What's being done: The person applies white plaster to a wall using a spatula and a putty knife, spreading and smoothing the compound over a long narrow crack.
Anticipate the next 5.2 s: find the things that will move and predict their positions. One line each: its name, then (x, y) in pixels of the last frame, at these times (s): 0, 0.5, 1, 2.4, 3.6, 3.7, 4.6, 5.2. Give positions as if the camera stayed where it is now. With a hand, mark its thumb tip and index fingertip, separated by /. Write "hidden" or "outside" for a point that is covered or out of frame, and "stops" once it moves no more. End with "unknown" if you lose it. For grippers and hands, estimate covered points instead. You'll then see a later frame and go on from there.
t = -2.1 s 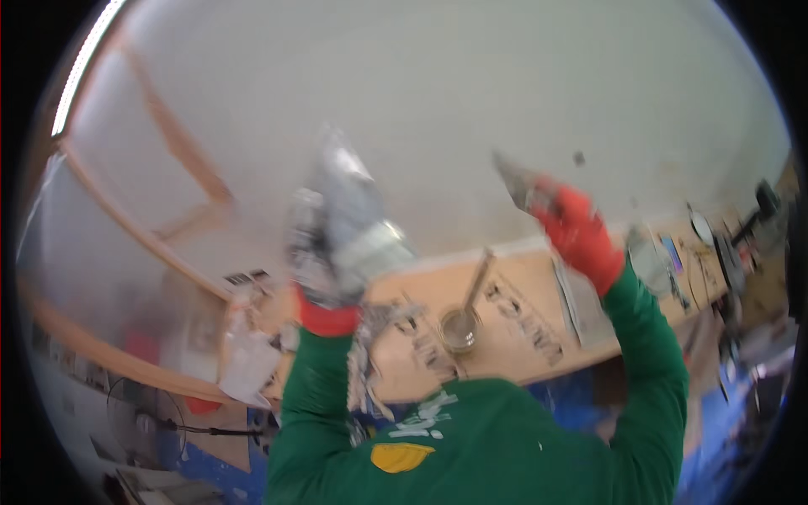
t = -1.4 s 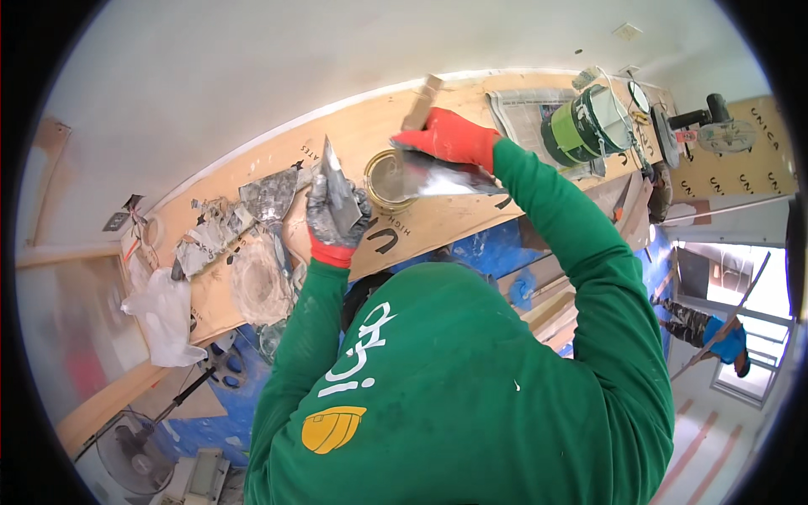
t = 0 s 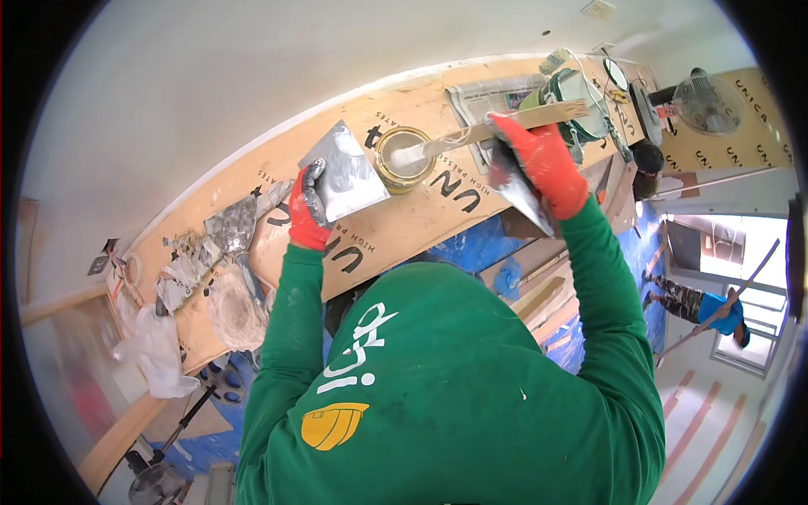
flat metal putty scraper: (345, 173) (387, 157) (382, 147) (204, 110) hidden hidden hidden hidden
flat metal putty scraper: (518, 187) (549, 228) (538, 263) (518, 114) (446, 6) (518, 16) (534, 43) (521, 47)
wooden stir stick: (490, 130) (520, 148) (515, 187) (445, 119) stops
left hand: (317, 174)/(320, 160) (354, 139)/(376, 133) (349, 130)/(369, 132) (228, 145)/(164, 156) unknown
right hand: (496, 122)/(494, 118) (533, 143)/(528, 122) (508, 204)/(503, 160) (550, 98)/(532, 64) (500, 40)/(481, 1) (563, 42)/(547, 18) (557, 72)/(576, 53) (543, 81)/(562, 57)

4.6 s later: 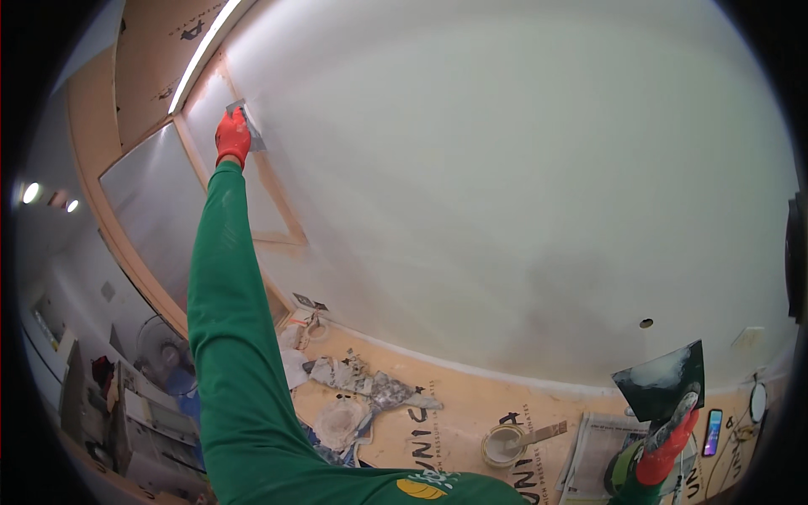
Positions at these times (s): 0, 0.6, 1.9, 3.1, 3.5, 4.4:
flat metal putty scraper: (247, 125) (313, 55) (285, 136) (273, 127) (337, 82) (683, 96)
flat metal putty scraper: (663, 381) (654, 384) (652, 403) (651, 397) (653, 410) (643, 414)
left hand: (240, 106)/(240, 107) (312, 26)/(309, 35) (291, 162)/(289, 141) (267, 111)/(264, 113) (339, 60)/(330, 73) (680, 138)/(672, 115)
right hand: (670, 413)/(695, 393) (661, 419)/(684, 396) (651, 445)/(678, 415) (654, 438)/(681, 410) (656, 442)/(682, 420) (645, 440)/(674, 414)

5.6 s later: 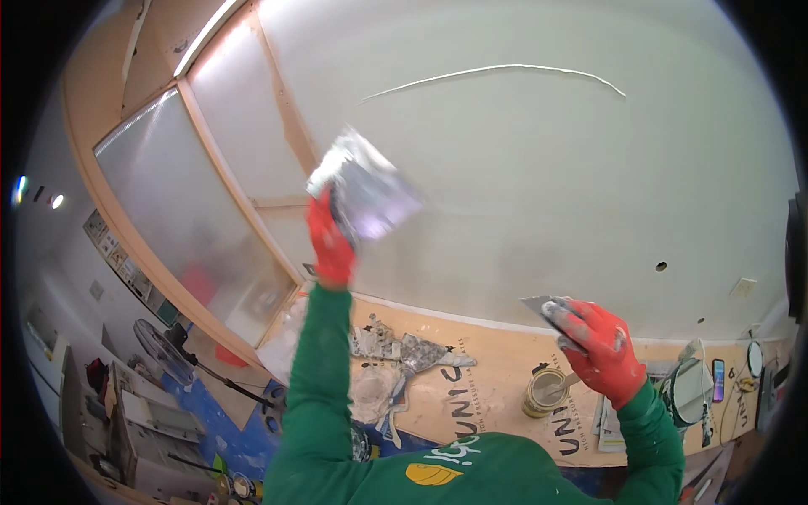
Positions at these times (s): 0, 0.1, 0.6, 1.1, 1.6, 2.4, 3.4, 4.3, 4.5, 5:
flat metal putty scraper: (364, 186) (311, 147) (295, 116) (331, 97) (491, 51) (713, 265) (338, 195) (327, 138) (354, 128) (513, 99)
flat metal putty scraper: (545, 311) (552, 310) (560, 317) (596, 322) (655, 341) (674, 349) (513, 321) (529, 324) (538, 325) (608, 345)
left hand: (322, 199)/(324, 182) (297, 152)/(301, 149) (306, 122)/(294, 122) (343, 102)/(329, 98) (511, 70)/(489, 61) (687, 293)/(711, 273) (321, 207)/(329, 196) (339, 148)/(324, 141) (369, 139)/(352, 128) (528, 127)/(510, 104)
right hand: (563, 342)/(553, 311) (567, 345)/(561, 311) (571, 344)/(569, 316) (610, 343)/(608, 318) (664, 361)/(666, 336) (680, 366)/(689, 342) (531, 351)/(521, 320) (539, 351)/(537, 323) (551, 352)/(549, 324) (614, 368)/(620, 337)

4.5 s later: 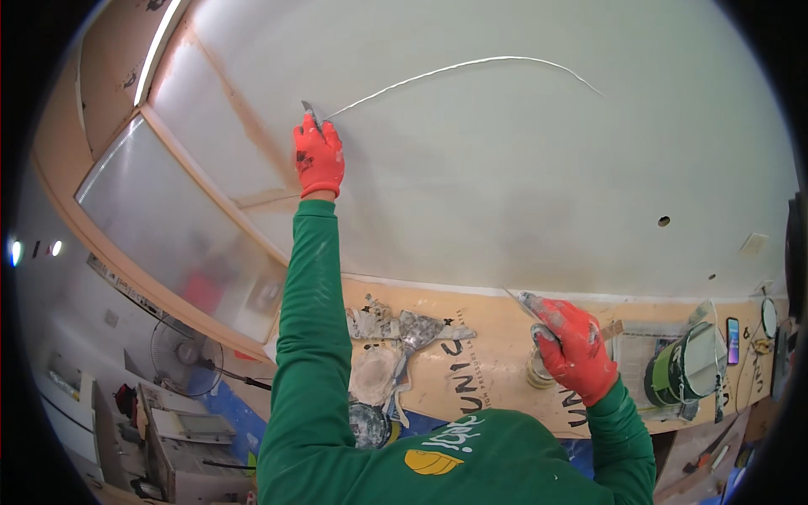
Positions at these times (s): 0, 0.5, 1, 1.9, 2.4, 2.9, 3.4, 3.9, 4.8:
flat metal putty scraper: (312, 115) (467, 53) (654, 115) (281, 142) (296, 107) (558, 32) (670, 209) (452, 230) (261, 126)
flat metal putty scraper: (521, 303) (604, 322) (670, 330) (645, 308) (637, 310) (660, 316) (727, 316) (610, 301) (573, 272)
left hand: (328, 124)/(311, 115) (490, 81)/(465, 59) (657, 142)/(657, 114) (282, 148)/(273, 143) (290, 102)/(278, 102) (573, 55)/(546, 32) (666, 200)/(665, 177) (401, 239)/(410, 215) (271, 124)/(263, 124)
right hand: (539, 332)/(533, 302) (613, 348)/(617, 314) (674, 351)/(683, 319) (678, 310)/(670, 288) (631, 341)/(657, 306) (666, 342)/(681, 312) (703, 349)/(733, 333) (631, 327)/(619, 293) (591, 300)/(589, 270)

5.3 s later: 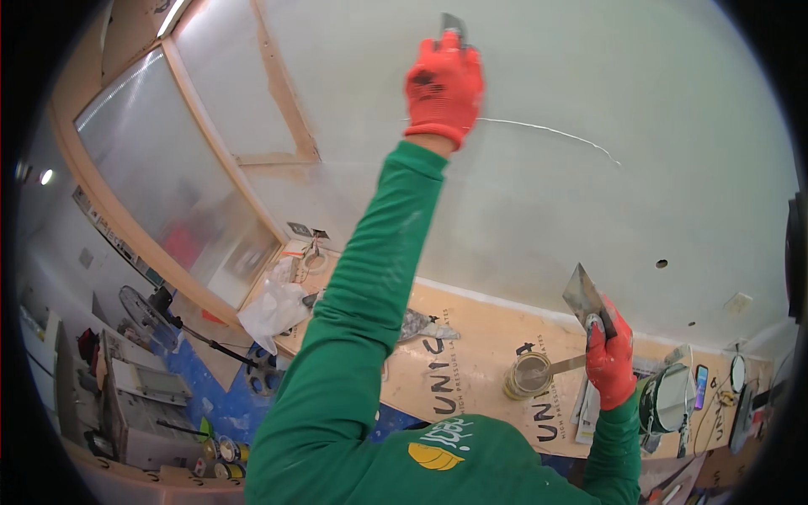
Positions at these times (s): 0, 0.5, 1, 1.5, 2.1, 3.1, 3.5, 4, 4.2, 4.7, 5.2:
flat metal putty scraper: (453, 30) (599, 341) (432, 241) (380, 261) (466, 346) (451, 331) (450, 335) (441, 351) (443, 352) (445, 342) (439, 351)
flat metal putty scraper: (585, 298) (624, 280) (572, 300) (469, 308) (495, 272) (466, 269) (467, 273) (473, 291) (475, 290) (466, 278) (459, 289)
left hand: (469, 54)/(451, 39) (549, 353)/(585, 359) (402, 264)/(399, 229) (375, 234)/(397, 251) (432, 312)/(452, 297) (415, 324)/(431, 306) (416, 324)/(432, 307) (430, 337)/(439, 315) (430, 337)/(441, 317) (420, 330)/(434, 313) (412, 337)/(424, 322)
right hand: (595, 322)/(598, 296) (631, 322)/(613, 293) (612, 300)/(577, 283) (469, 330)/(484, 292) (511, 300)/(513, 281) (517, 296)/(513, 295) (493, 307)/(488, 309) (488, 318)/(482, 308) (495, 315)/(484, 311) (508, 311)/(499, 313) (486, 323)/(474, 328)

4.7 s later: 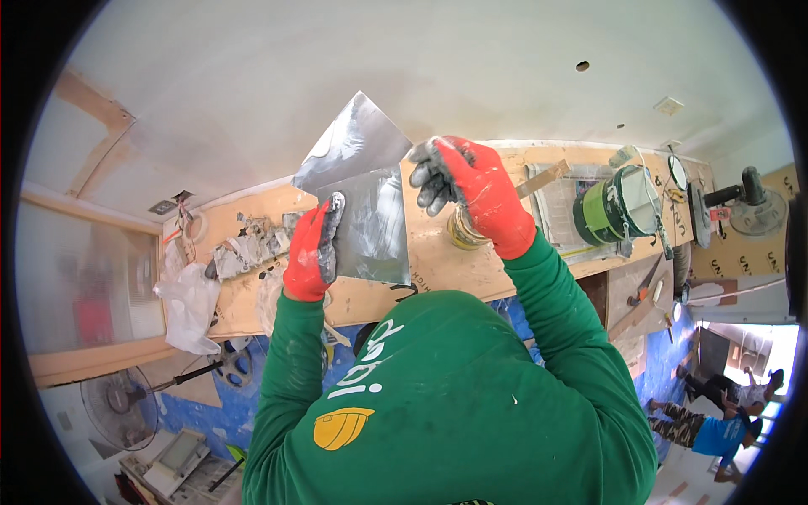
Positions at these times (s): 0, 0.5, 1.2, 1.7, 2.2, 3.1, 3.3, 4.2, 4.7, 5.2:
flat metal putty scraper: (367, 227) (366, 242) (382, 252) (425, 259) (355, 213) (202, 204) (224, 197) (218, 226) (171, 223) (142, 223)
flat metal putty scraper: (353, 141) (350, 159) (371, 166) (420, 173) (420, 215) outside outside outside (89, 197) (525, 3)
left hand: (331, 231)/(337, 202) (327, 243)/(331, 218) (340, 253)/(346, 227) (372, 262)/(395, 233) (381, 252)/(355, 207) (190, 231)/(183, 213) (207, 224)/(204, 203) (203, 250)/(199, 229) (160, 231)/(166, 213) (152, 246)/(137, 212)
right hand: (432, 152)/(419, 161) (411, 180)/(396, 193) (455, 190)/(430, 204) (451, 223)/(452, 179) (443, 246)/(418, 222) outside outside outside (115, 211)/(89, 203) (495, 20)/(512, 1)

